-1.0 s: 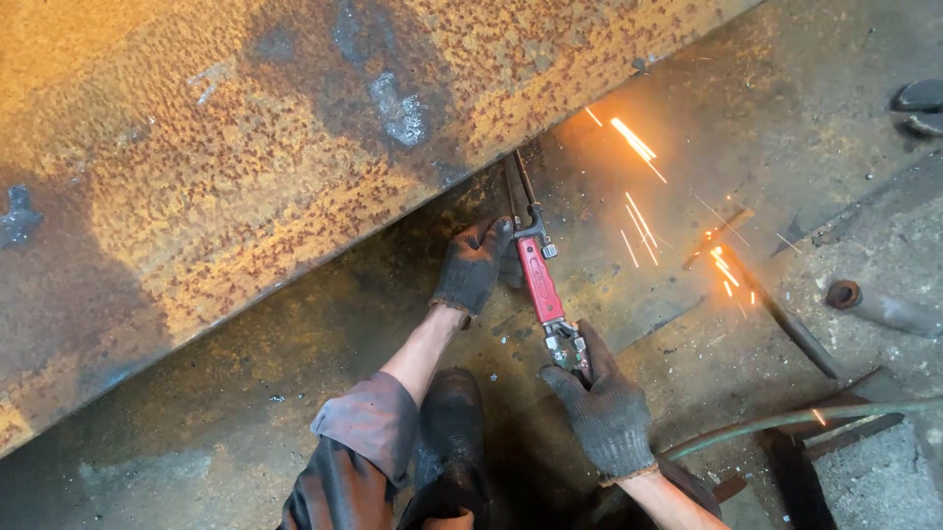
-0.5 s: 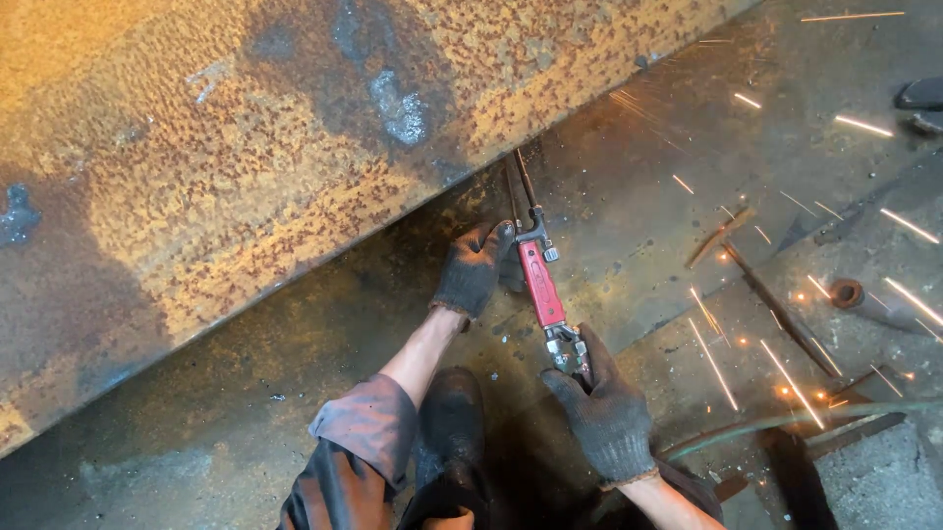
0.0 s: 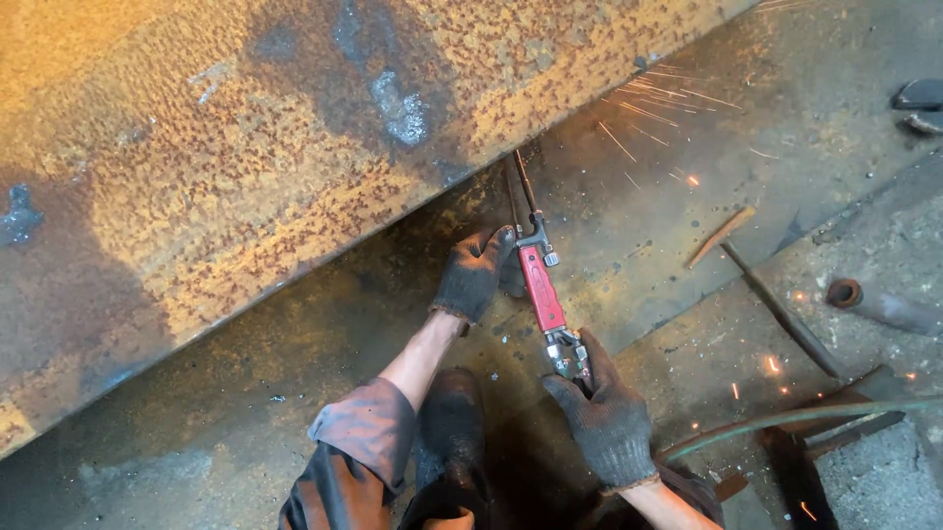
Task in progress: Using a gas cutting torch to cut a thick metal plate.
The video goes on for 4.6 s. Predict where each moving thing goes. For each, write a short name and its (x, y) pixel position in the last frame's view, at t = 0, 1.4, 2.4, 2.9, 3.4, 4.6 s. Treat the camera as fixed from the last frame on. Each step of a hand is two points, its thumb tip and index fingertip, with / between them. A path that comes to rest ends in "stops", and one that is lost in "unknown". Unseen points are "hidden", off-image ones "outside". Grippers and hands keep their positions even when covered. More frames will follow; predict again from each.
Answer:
red-handled gas cutting torch: (541, 286) (626, 242) (623, 243) (628, 246) (628, 247) (653, 274)
left hand: (506, 231)/(518, 245) (613, 190)/(595, 170) (616, 182)/(590, 152) (621, 187)/(594, 165) (622, 189)/(593, 160) (645, 218)/(619, 189)
right hand: (547, 381)/(591, 330) (647, 331)/(654, 295) (649, 335)/(652, 300) (655, 342)/(657, 309) (653, 342)/(656, 309) (679, 373)/(680, 337)

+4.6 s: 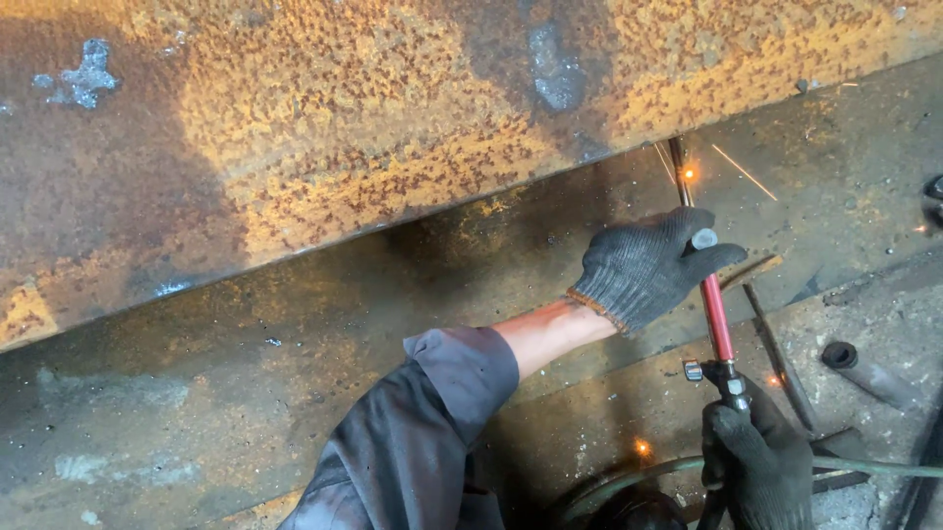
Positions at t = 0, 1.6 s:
red-handled gas cutting torch: (715, 314) (673, 456)
left hand: (734, 261)/(703, 228) outside/(707, 528)

